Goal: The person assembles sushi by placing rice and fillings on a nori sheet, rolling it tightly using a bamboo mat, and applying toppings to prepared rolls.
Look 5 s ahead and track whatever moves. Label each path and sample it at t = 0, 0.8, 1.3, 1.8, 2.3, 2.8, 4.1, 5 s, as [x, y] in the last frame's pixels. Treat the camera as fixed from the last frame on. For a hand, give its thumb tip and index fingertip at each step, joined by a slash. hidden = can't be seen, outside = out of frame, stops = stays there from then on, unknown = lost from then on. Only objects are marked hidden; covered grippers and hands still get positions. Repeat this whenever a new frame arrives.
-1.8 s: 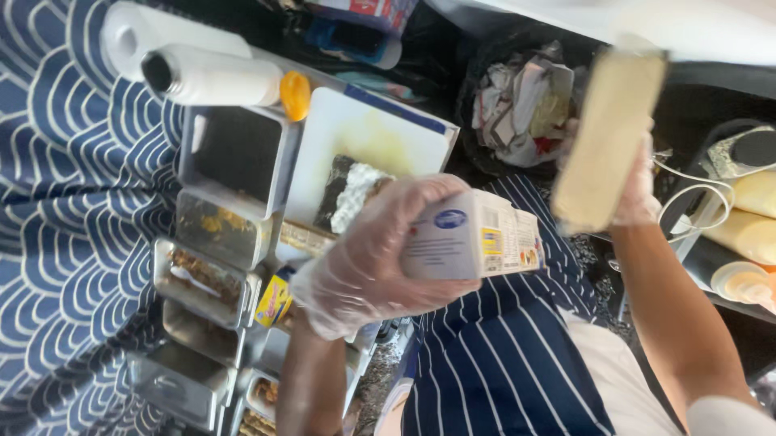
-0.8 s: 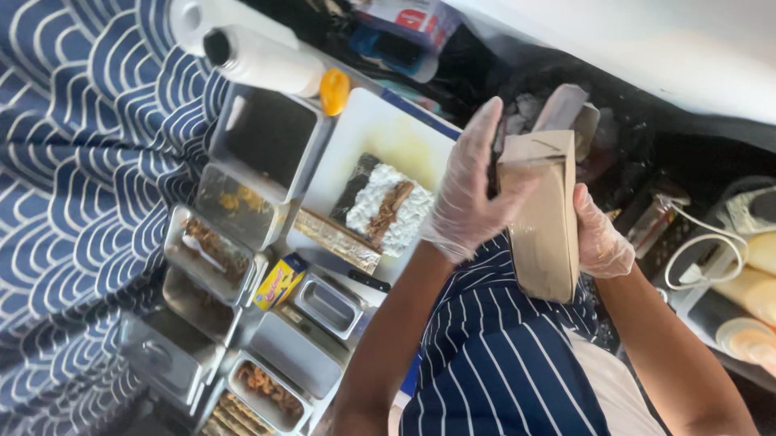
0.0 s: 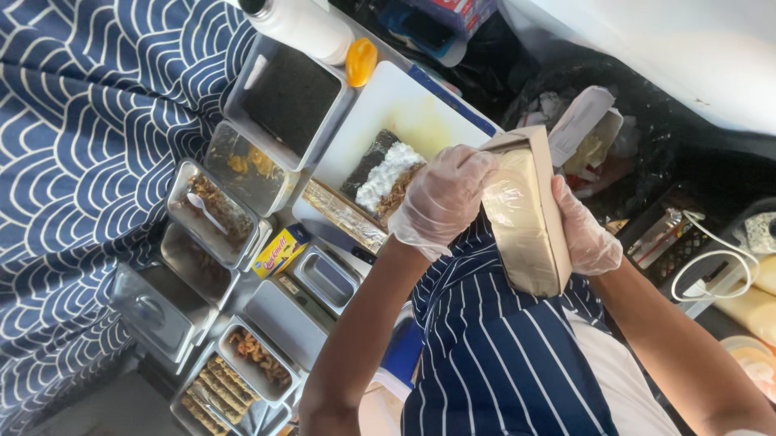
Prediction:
brown cardboard tray: [546, 200] [591, 151] [541, 160] stops
cream cheese block: [521, 220] [375, 321] [276, 308] [330, 333] [274, 411] outside outside [297, 414]
bamboo sushi mat: [346, 218] [346, 218] [346, 218] [346, 218] [346, 218] [346, 218] [256, 115] [237, 123]
nori sheet with rice and fillings: [386, 178] [386, 178] [386, 178] [386, 178] [386, 178] [386, 178] [386, 178] [376, 157]
left hand: [492, 173]/[492, 164] [348, 393]/[354, 381] [236, 344]/[218, 340] [338, 326]/[346, 279] [304, 407]/[306, 365] outside/[228, 399] outside/[256, 425] [300, 435]/[297, 386]
right hand: [563, 176]/[515, 179] [601, 157]/[606, 119] [365, 302]/[314, 272] [353, 335]/[319, 305] [331, 413]/[275, 382] [318, 328]/[317, 299] [253, 117]/[237, 90] [317, 179]/[315, 190]

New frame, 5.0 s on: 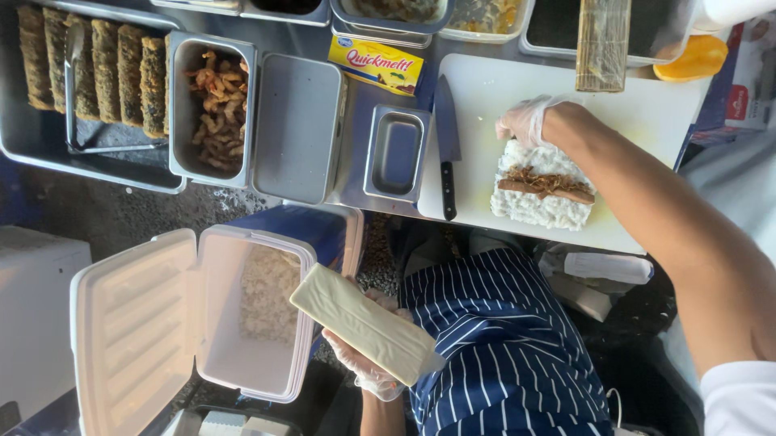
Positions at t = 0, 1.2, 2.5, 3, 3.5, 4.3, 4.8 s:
cream cheese block: [363, 325] [317, 297] [667, 202] [659, 175] [645, 180] [621, 179] [627, 182]
black-handled knife: [447, 145] [447, 145] [688, 299] [677, 265] [634, 190] [623, 181] [614, 194]
nori sheet with rice and fillings: [546, 177] [500, 168] [552, 142] [552, 142] [551, 146] [520, 140] [520, 140]
left hand: [323, 336]/[346, 281] [282, 305]/[317, 270] [650, 218]/[659, 153] [598, 200]/[627, 133] [565, 200]/[574, 109] [598, 172]/[609, 159] [594, 173]/[619, 158]
right hand: [530, 141]/[503, 138] [457, 141]/[449, 139] [661, 332]/[658, 313] [649, 308]/[681, 290] [611, 251]/[647, 214] [616, 228]/[624, 211] [605, 245]/[611, 228]

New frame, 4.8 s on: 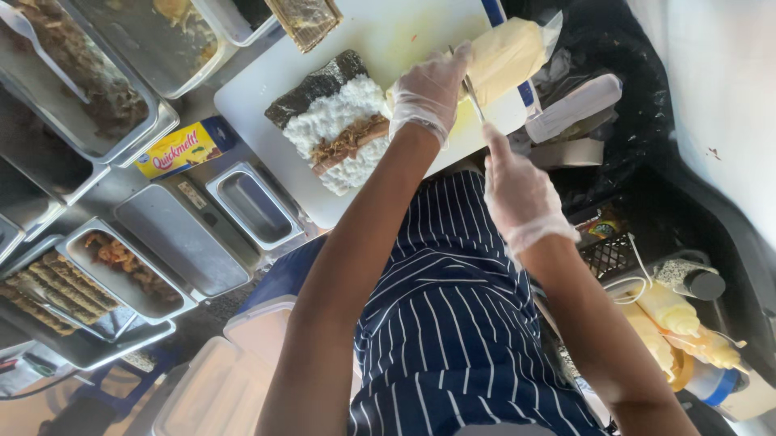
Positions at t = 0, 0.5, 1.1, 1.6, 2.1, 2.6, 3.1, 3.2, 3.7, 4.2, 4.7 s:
cream cheese block: [479, 70] [485, 61] [521, 44] [521, 44] [521, 44] [521, 44] [521, 44] [521, 44] [521, 44] [501, 28] [371, 158]
cream cheese half block: hidden hidden [398, 131] [321, 220] [272, 240] outside [210, 22] [208, 25] [174, 29] stops
black-handled knife: [472, 94] [459, 62] [452, 93] [482, 74] [420, 56] stops
left hand: [448, 79]/[461, 44] [442, 91]/[463, 24] [405, 127]/[386, 63] [275, 245]/[297, 184] [262, 267]/[213, 211] [194, 302]/[187, 272] [212, 283]/[208, 255] [220, 278]/[210, 251] [285, 232]/[252, 208] [370, 203]/[353, 171] [395, 188]/[351, 110]
right hand: [490, 159]/[492, 131] [472, 128]/[471, 106] [475, 154]/[474, 129] [491, 153]/[489, 112] [300, 223]/[297, 173] outside [246, 51]/outside [248, 53]/outside [411, 32]/outside [510, 60]/[498, 1] [388, 202]/[353, 111]

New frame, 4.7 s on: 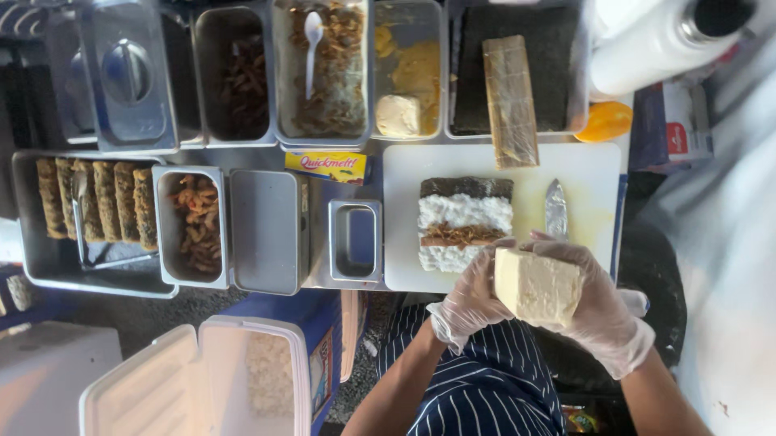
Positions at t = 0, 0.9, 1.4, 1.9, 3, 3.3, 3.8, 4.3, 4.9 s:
cream cheese block: [538, 286] [389, 36] [370, 61] [370, 61] hidden hidden hidden hidden hidden
small piece of cream cheese: hidden hidden hidden hidden [489, 272] [468, 270] [462, 259] [488, 258] [503, 254]
left hand: [531, 315]/[516, 239] [397, 311]/[388, 280] [393, 310]/[383, 279] [382, 313]/[371, 280] [423, 289]/[414, 261] [453, 282]/[448, 269] [452, 263]/[455, 254] [473, 260]/[478, 256] [488, 259]/[490, 255]
right hand: [528, 323]/[544, 249] [394, 68]/[404, 20] [384, 64]/[379, 24] [408, 131]/[395, 113] [494, 289]/[492, 267] [463, 270]/[465, 263] [465, 264]/[468, 257] [490, 263]/[496, 260] [505, 259]/[513, 257]

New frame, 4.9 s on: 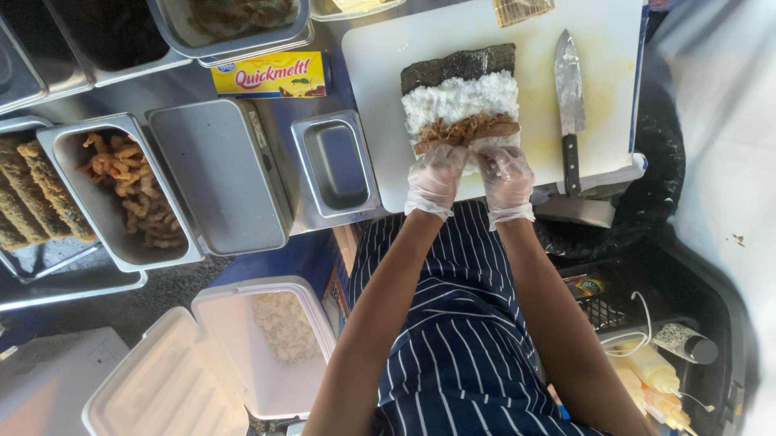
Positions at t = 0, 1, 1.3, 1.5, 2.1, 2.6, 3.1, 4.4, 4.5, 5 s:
nori sheet with rice and fillings: [462, 104] [462, 104] [462, 104] [462, 104] [462, 104] [462, 104] [462, 104] [462, 104] [448, 112] [444, 105]
small piece of cream cheese: [475, 145] [432, 156] [432, 156] [432, 156] [432, 156] [432, 156] [432, 156] [432, 156] hidden hidden
small piece of cream cheese: hidden hidden hidden outside [497, 145] [484, 155] [482, 148] [481, 142] hidden hidden
left hand: [459, 155]/[460, 150] [416, 184]/[403, 184] [378, 211]/[369, 211] [362, 216]/[354, 217] [423, 176]/[419, 179] [474, 149]/[471, 148] [466, 150]/[467, 148] [423, 165]/[416, 163] [424, 165]/[426, 161] [431, 163]/[413, 131]
right hand: [478, 150]/[487, 147] [435, 87]/[433, 82] outside outside [492, 148]/[494, 135] [482, 150]/[486, 143] [491, 151]/[501, 145] [485, 178]/[491, 153] [465, 180]/[465, 153] [470, 151]/[452, 131]

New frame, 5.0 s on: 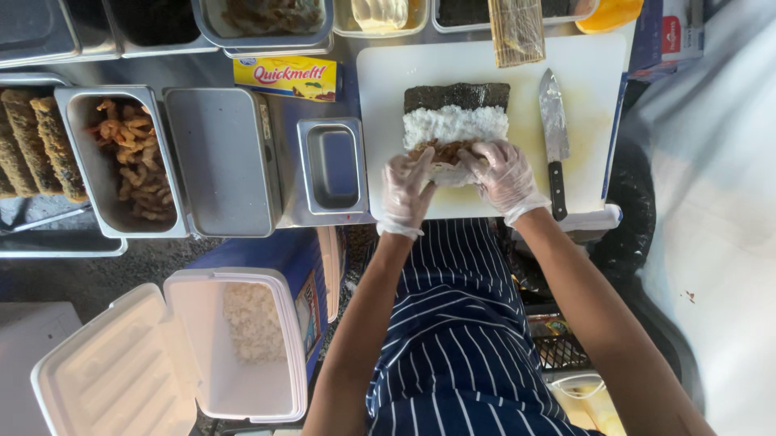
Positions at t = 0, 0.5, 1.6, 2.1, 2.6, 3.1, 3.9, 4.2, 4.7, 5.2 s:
nori sheet with rice and fillings: [456, 133] [455, 122] [452, 120] [457, 122] [459, 129] [457, 128] [456, 126] [460, 129] [457, 145] [454, 151]
left hand: [439, 183]/[428, 150] [440, 151]/[429, 141] [441, 160]/[443, 133] [439, 154]/[445, 131] [450, 164]/[447, 133] [444, 164]/[428, 137] [464, 169]/[447, 123] [464, 169]/[446, 130] [464, 184]/[446, 151] [468, 202]/[466, 168]
right hand: [475, 177]/[462, 156] [464, 158]/[471, 137] [459, 153]/[455, 135] [459, 157]/[458, 132] [461, 159]/[464, 135] [450, 168]/[464, 139] [453, 167]/[466, 128] [455, 161]/[470, 129] [461, 181]/[470, 145] [468, 166]/[471, 144]

